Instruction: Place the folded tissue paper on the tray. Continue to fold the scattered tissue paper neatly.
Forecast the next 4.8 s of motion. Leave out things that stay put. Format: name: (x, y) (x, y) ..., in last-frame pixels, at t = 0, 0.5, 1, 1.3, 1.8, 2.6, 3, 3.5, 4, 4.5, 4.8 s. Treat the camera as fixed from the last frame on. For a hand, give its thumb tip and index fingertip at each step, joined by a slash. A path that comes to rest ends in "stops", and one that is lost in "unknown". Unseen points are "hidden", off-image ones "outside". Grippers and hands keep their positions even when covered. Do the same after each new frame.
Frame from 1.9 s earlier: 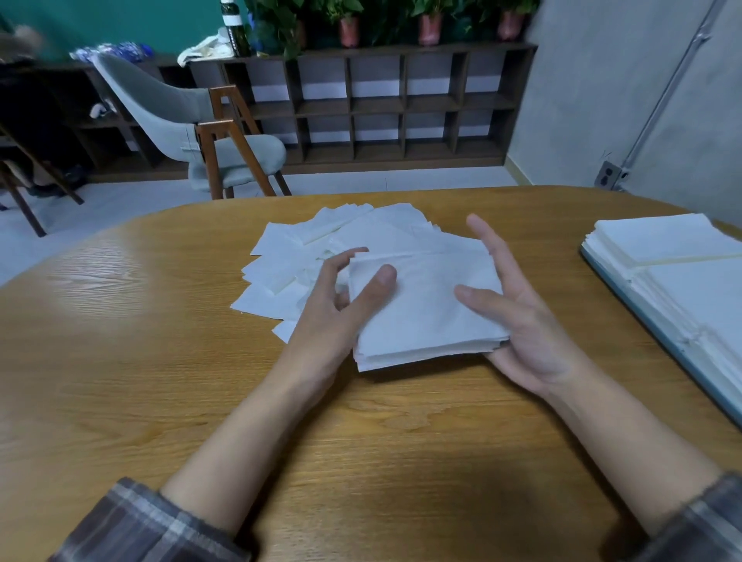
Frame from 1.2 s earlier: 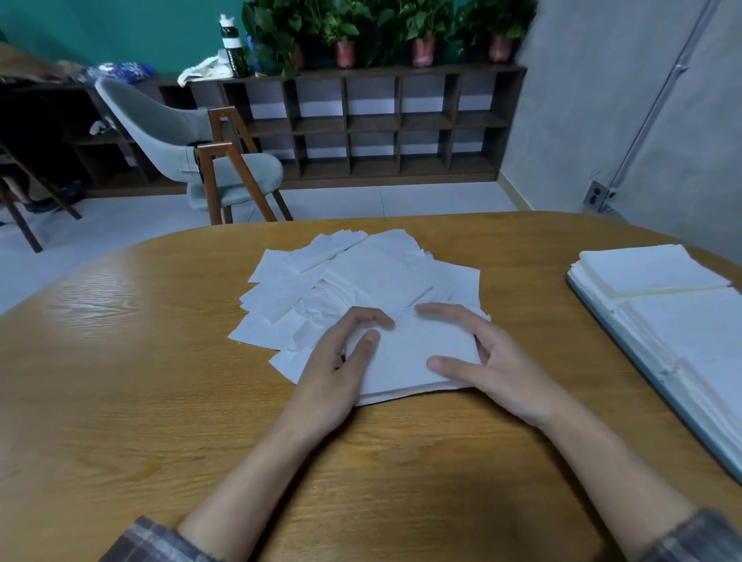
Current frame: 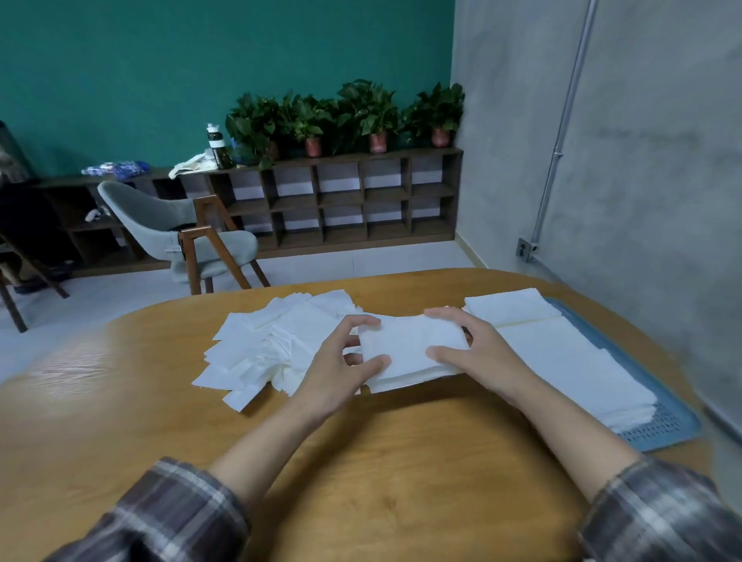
stack of folded white tissues: (412, 350) (518, 330) (531, 341) (528, 343) (519, 349) (553, 332) stops
loose pile of white tissues: (284, 342) (284, 342) (284, 342) (284, 342) (284, 342) (284, 342) (294, 345) (285, 362) (285, 399) stops
thin stack of white tissues: hidden hidden hidden hidden hidden hidden hidden hidden (319, 354) (319, 359) (318, 369)
left hand: (388, 355)/(382, 326) (493, 333)/(492, 309) (517, 329)/(499, 312) (525, 326)/(509, 289) (526, 350)/(510, 317) (368, 360)/(370, 330) (317, 373)/(315, 358) (305, 371)/(312, 349) (305, 369)/(307, 352) (295, 362)/(300, 364) (300, 371)/(302, 376)
right hand: (429, 349)/(423, 313) (543, 329)/(537, 297) (561, 331)/(557, 305) (550, 320)/(543, 288) (535, 334)/(526, 309) (401, 354)/(396, 319) (345, 357)/(340, 334) (327, 376)/(328, 355) (348, 362)/(340, 354) (337, 370)/(334, 354) (340, 373)/(334, 368)

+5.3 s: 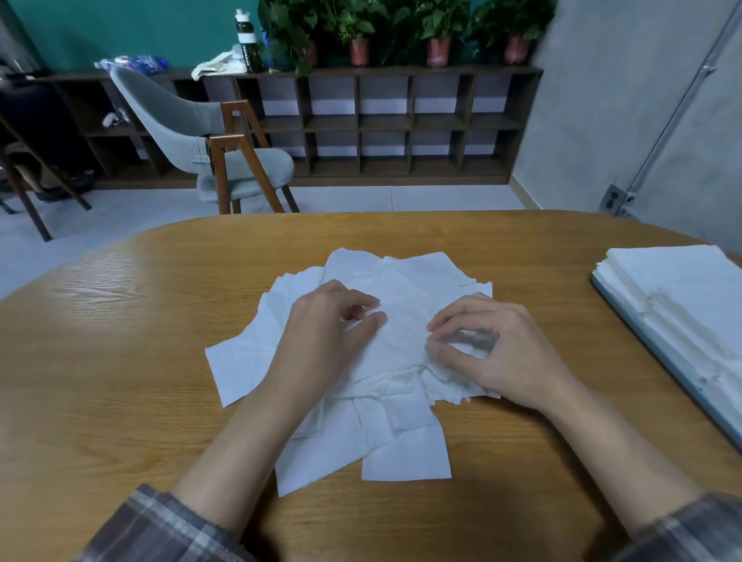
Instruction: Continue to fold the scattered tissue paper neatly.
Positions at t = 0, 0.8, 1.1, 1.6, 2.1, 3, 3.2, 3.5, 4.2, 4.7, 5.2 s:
thin stack of white tissues: (406, 331) (408, 332) (417, 327) (454, 290) (472, 257) (430, 311) (422, 313) (418, 317) (464, 274) (453, 276) (471, 293)
white tissue sheet: hidden hidden hidden (401, 350) (407, 339) (415, 317) (417, 316) hidden hidden hidden hidden
white tissue sheet: hidden hidden hidden hidden hidden hidden hidden hidden (430, 333) (431, 328) (418, 303)
left hand: (379, 315)/(377, 304) (369, 304)/(372, 305) (381, 289)/(379, 278) (386, 310)/(376, 284) (398, 323)/(399, 326) (389, 296)/(388, 296) (390, 284)/(386, 287) (390, 288)/(382, 279) (415, 353)/(415, 324) (429, 337)/(430, 337) (410, 309)/(406, 290)
right hand: (429, 347)/(433, 346) (432, 316)/(432, 294) (438, 302)/(451, 299) (472, 289)/(461, 276) (479, 264)/(474, 242) (435, 307)/(426, 313) (441, 307)/(435, 312) (437, 309)/(442, 271) (485, 287)/(466, 254) (466, 287)/(447, 268) (455, 296)/(447, 293)

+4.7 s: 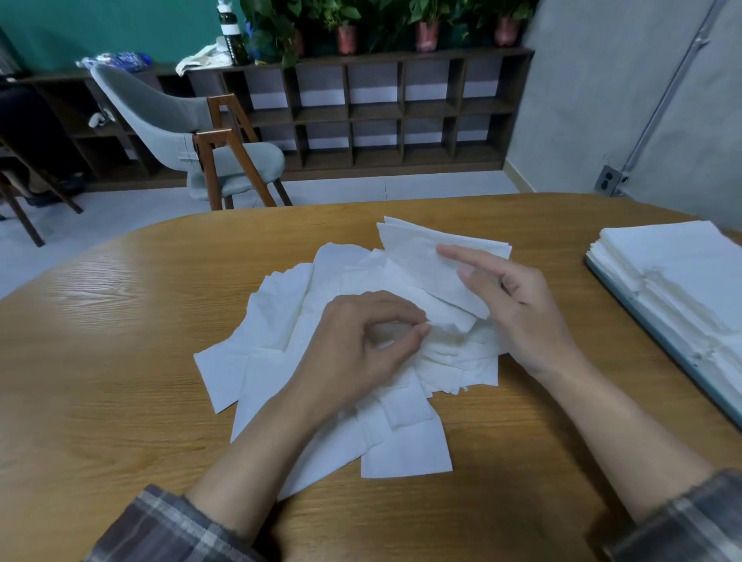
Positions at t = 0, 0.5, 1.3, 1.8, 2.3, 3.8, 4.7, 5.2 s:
thin stack of white tissues: (443, 262) (462, 278) (420, 303) (444, 272) (453, 262) (426, 291) (451, 269) (443, 275)
white tissue sheet: (423, 315) (408, 290) (417, 303) hidden hidden hidden hidden hidden
white tissue sheet: hidden hidden hidden hidden (413, 321) (426, 291) hidden hidden
left hand: (422, 324)/(422, 324) (400, 297)/(396, 278) (389, 279)/(374, 255) (395, 301)/(370, 260) (401, 335)/(398, 317) (387, 281)/(364, 240) (395, 323)/(400, 325) (377, 281)/(385, 280)
right hand: (457, 272)/(437, 254) (445, 282)/(437, 279) (440, 286)/(431, 275) (461, 277)/(446, 259) (476, 277)/(451, 250) (438, 280)/(465, 220) (471, 282)/(450, 256) (460, 264)/(433, 292)

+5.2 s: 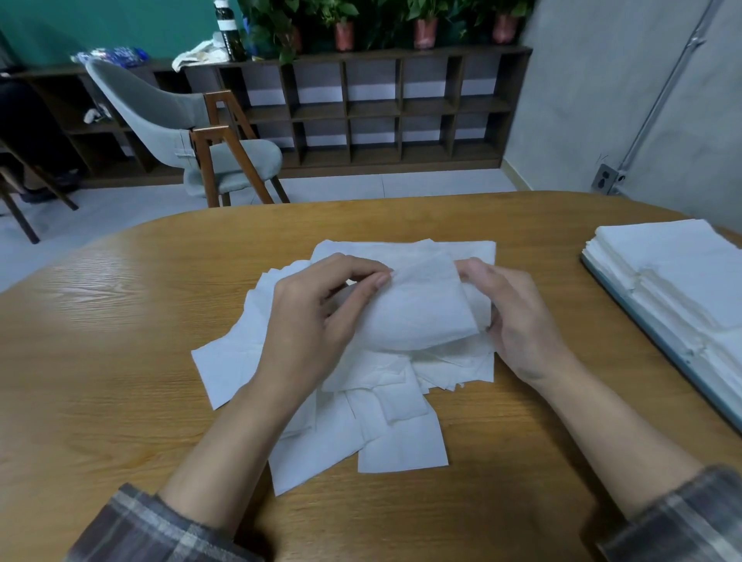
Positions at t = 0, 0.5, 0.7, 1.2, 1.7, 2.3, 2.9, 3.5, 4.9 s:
thin stack of white tissues: (441, 272) (407, 305) (408, 302) (423, 285) (476, 254) (470, 256) (431, 265) (405, 307) (463, 260)
left hand: (375, 278)/(383, 277) (382, 285)/(368, 246) (384, 278)/(367, 245) (394, 278)/(360, 234) (387, 316)/(381, 281) (381, 311)/(386, 309) (365, 271)/(381, 274) (379, 279)/(379, 272) (377, 290)/(383, 290)
right hand: (457, 261)/(430, 290) (426, 304)/(419, 290) (425, 300)/(419, 281) (436, 281)/(464, 212) (488, 266)/(477, 243) (484, 268)/(469, 243) (463, 259)/(425, 275) (424, 301)/(420, 263) (482, 269)/(461, 243)

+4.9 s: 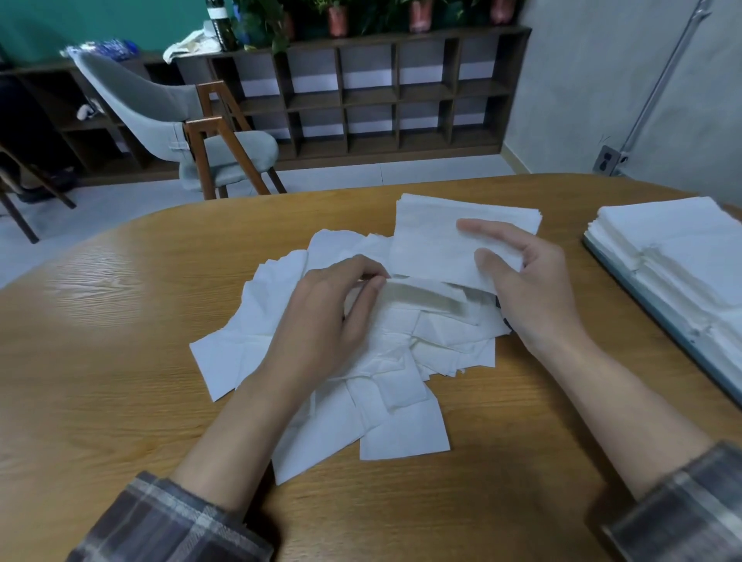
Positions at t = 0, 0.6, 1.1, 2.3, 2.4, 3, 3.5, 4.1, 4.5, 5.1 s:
thin stack of white tissues: (461, 243) (422, 277) (409, 289) (434, 258) (451, 249) (450, 245) (440, 252) (409, 283) (418, 272) (453, 255)
white tissue sheet: hidden hidden hidden hidden (397, 304) (408, 296) (398, 301) (408, 285) hidden hidden
left hand: (374, 276)/(381, 276) (368, 263)/(365, 246) (369, 264)/(364, 250) (398, 293)/(375, 246) (402, 319)/(383, 252) (383, 296)/(387, 294) (391, 273)/(391, 259) (388, 268)/(369, 237) (384, 265)/(357, 218) (409, 329)/(405, 312)
right hand: (481, 253)/(459, 226) (436, 273)/(428, 252) (433, 271)/(423, 257) (449, 269)/(439, 237) (465, 259)/(458, 226) (474, 265)/(451, 222) (422, 275)/(418, 268) (431, 273)/(424, 257) (437, 265)/(443, 209) (464, 260)/(456, 232)

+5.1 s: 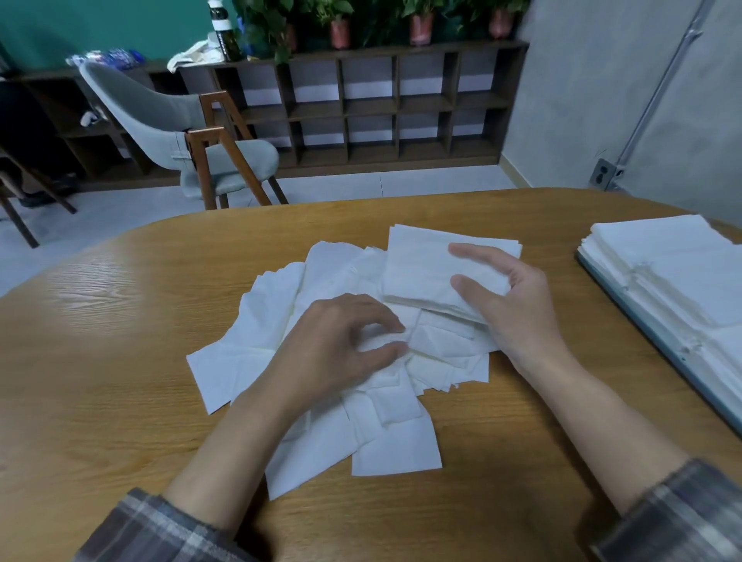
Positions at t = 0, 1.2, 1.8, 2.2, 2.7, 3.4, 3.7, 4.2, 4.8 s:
thin stack of white tissues: (448, 271) (413, 288) (403, 302) (423, 282) (410, 280) (451, 264) (436, 266) (410, 297) (412, 289)
white tissue sheet: (385, 324) (390, 286) (403, 301) hidden hidden hidden hidden hidden hidden
white tissue sheet: hidden hidden hidden hidden hidden (421, 335) (415, 325) (397, 301) (412, 289)
left hand: (403, 344)/(401, 327) (364, 281)/(353, 248) (377, 285)/(361, 257) (370, 272)/(348, 247) (368, 286)/(364, 258) (405, 346)/(403, 329) (390, 313)/(393, 317) (367, 281)/(367, 271) (381, 280)/(350, 231)
right hand: (459, 277)/(451, 249) (436, 284)/(424, 262) (423, 294)/(417, 269) (445, 273)/(470, 202) (441, 276)/(449, 211) (465, 271)/(451, 247) (457, 282)/(436, 258) (420, 298)/(423, 309) (428, 279)/(442, 221)

